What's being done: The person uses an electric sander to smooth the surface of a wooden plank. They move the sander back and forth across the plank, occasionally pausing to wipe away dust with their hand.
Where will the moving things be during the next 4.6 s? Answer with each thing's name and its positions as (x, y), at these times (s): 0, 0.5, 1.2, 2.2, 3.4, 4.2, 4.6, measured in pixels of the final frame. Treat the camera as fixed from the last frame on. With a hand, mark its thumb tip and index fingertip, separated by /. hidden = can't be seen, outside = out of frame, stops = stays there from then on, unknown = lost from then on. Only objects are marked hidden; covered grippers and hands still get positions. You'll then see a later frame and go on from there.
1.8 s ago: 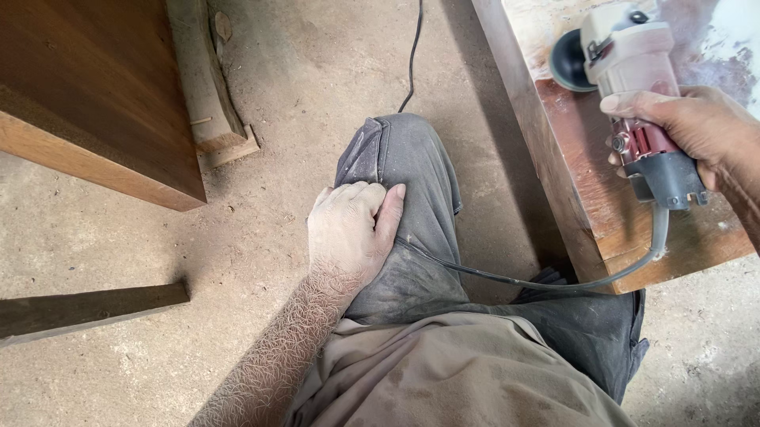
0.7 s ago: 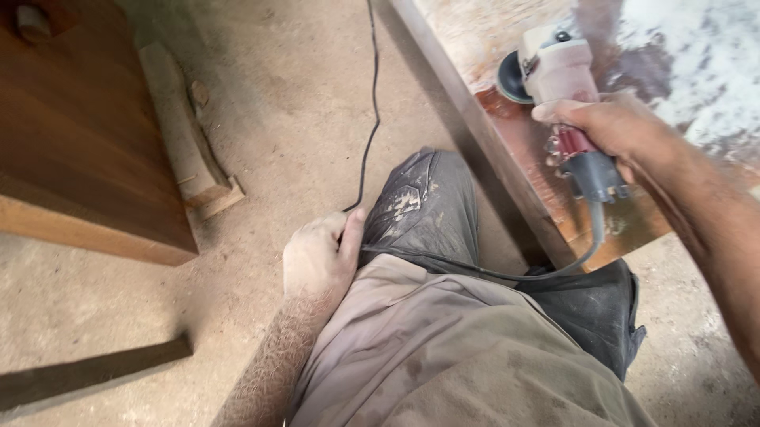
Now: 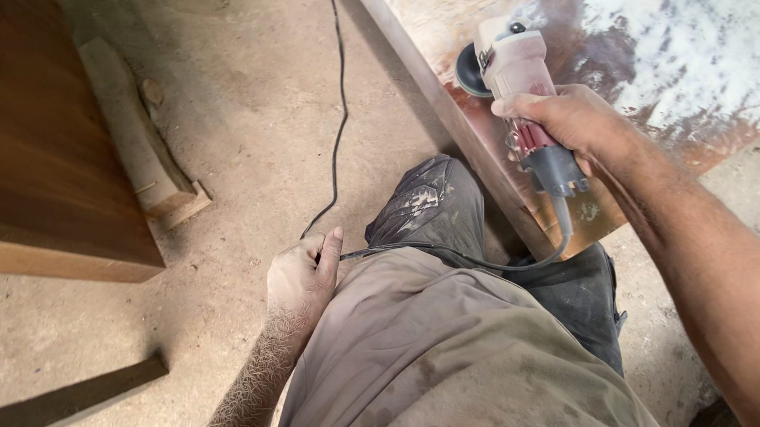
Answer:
red and grey corded electric sander: (526, 101) (513, 98) (570, 73) (576, 78) (553, 82) (545, 103) (526, 112)
left hand: (339, 231)/(323, 272) (351, 205)/(330, 241) (357, 203)/(339, 240) (376, 200)/(355, 235) (374, 199)/(356, 233) (394, 177)/(388, 195) (498, 131)/(490, 172)
right hand: (501, 113)/(518, 121) (491, 117)/(516, 123) (545, 92)/(572, 101) (556, 88)/(575, 96) (533, 97)/(547, 104) (519, 111)/(543, 126) (508, 120)/(529, 140)

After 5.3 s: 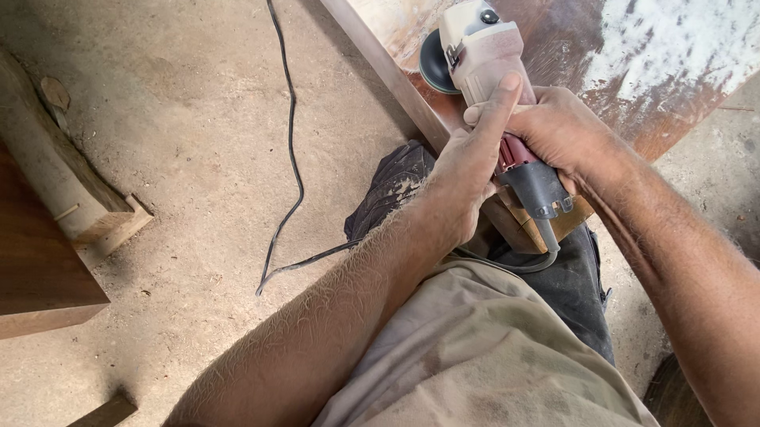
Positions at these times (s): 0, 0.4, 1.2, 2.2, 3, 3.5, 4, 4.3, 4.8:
red and grey corded electric sander: (499, 101) (481, 98) (489, 98) (509, 113) (525, 98) (523, 104) (550, 76) (506, 104) (546, 66)
left hand: (508, 90)/(508, 122) (511, 86)/(515, 119) (509, 94)/(506, 119) (532, 104)/(529, 130) (554, 91)/(548, 117) (547, 102)/(543, 126) (577, 70)/(544, 112) (544, 106)/(537, 130) (572, 58)/(553, 97)
right hand: (474, 116)/(491, 125) (461, 116)/(477, 130) (465, 122)/(486, 122) (482, 135)/(492, 138) (506, 120)/(520, 128) (499, 133)/(512, 135) (529, 101)/(551, 115) (492, 138)/(506, 134) (524, 90)/(538, 91)

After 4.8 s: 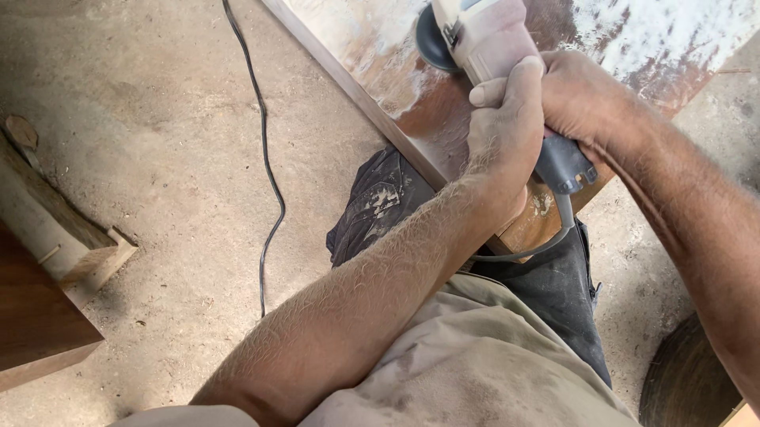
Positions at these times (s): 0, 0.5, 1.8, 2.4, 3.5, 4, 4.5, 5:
red and grey corded electric sander: (506, 71) (501, 81) (520, 53) (549, 1) (536, 3) (486, 23) (520, 9) (516, 26)
left hand: (529, 65)/(519, 99) (525, 74)/(520, 109) (543, 45)/(547, 75) outside/(560, 35) outside/(551, 33) (509, 2)/(517, 42) outside/(537, 34) (538, 2)/(525, 53)
right hand: (483, 102)/(502, 96) (479, 112)/(497, 107) (495, 82)/(512, 85) (522, 10)/(516, 22) (515, 13)/(535, 41) (466, 51)/(482, 57) (490, 28)/(513, 41) (489, 44)/(510, 57)

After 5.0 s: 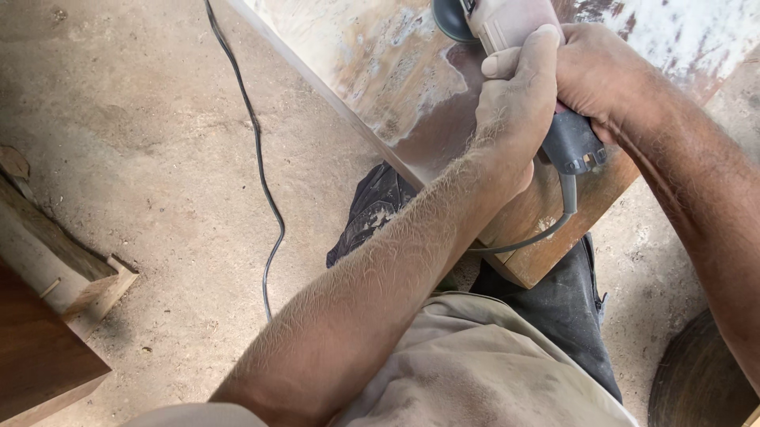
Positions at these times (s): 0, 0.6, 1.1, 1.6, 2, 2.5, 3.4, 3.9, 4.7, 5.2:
red and grey corded electric sander: (522, 47) (506, 25) (530, 18) (515, 18) (551, 16) (553, 8) (519, 0) (411, 22) (446, 40) (525, 10)
left hand: (547, 26)/(532, 70) (526, 10)/(520, 53) outside/(539, 45) outside/(537, 41) outside/(543, 27) outside/(549, 16) outside/(523, 12) outside/(453, 17) (467, 32)/(495, 67) outside/(532, 40)
right hand: (493, 70)/(516, 78) (472, 54)/(481, 56) (506, 42)/(514, 51) (483, 48)/(491, 54) (497, 25)/(512, 40) (490, 4)/(498, 27) (462, 10)/(470, 22) (388, 51)/(407, 47) (438, 70)/(452, 75) (495, 36)/(506, 42)

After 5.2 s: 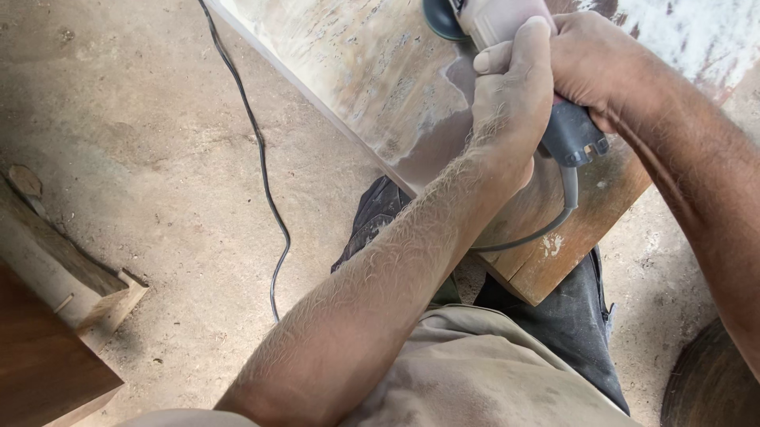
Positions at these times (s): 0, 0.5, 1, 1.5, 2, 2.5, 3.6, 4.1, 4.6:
red and grey corded electric sander: (518, 42) (517, 55) (445, 109) (413, 65) (407, 58) (611, 99) outside outside outside
left hand: (538, 28)/(527, 66) (535, 47)/(529, 88) (469, 106)/(483, 123) (386, 236)/(366, 233) (368, 259)/(349, 258) (339, 278)/(328, 276) (484, 232)/(456, 155) (524, 170)/(473, 125) (502, 170)/(480, 135)
right hand: (487, 69)/(500, 71) (484, 87)/(505, 93) (430, 150)/(449, 139) (393, 99)/(429, 88) (382, 96)/(427, 90) (577, 97)/(582, 111) outside outside/(758, 118) outside

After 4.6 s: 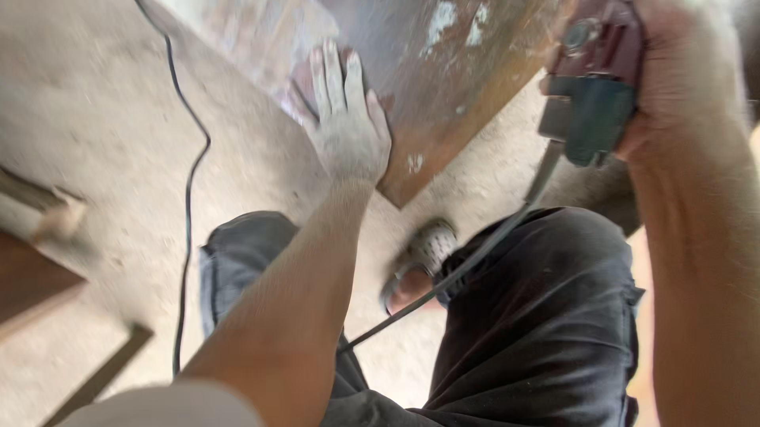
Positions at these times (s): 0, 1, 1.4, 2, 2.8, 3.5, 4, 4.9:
red and grey corded electric sander: (600, 42) outside outside (610, 3) (525, 206) (481, 232) (483, 226) (473, 228)
left hand: (370, 98)/(351, 61) (522, 196)/(493, 222) (468, 232)/(454, 254) (485, 296)/(472, 294) (530, 224)/(515, 174) (488, 234)/(482, 208) (491, 230)/(484, 208) (482, 228)/(481, 197)
right hand: (622, 3)/(592, 9) outside outside (562, 25)/(535, 24) (518, 226)/(515, 216) (479, 259)/(481, 243) (481, 249)/(479, 233) (473, 245)/(469, 232)

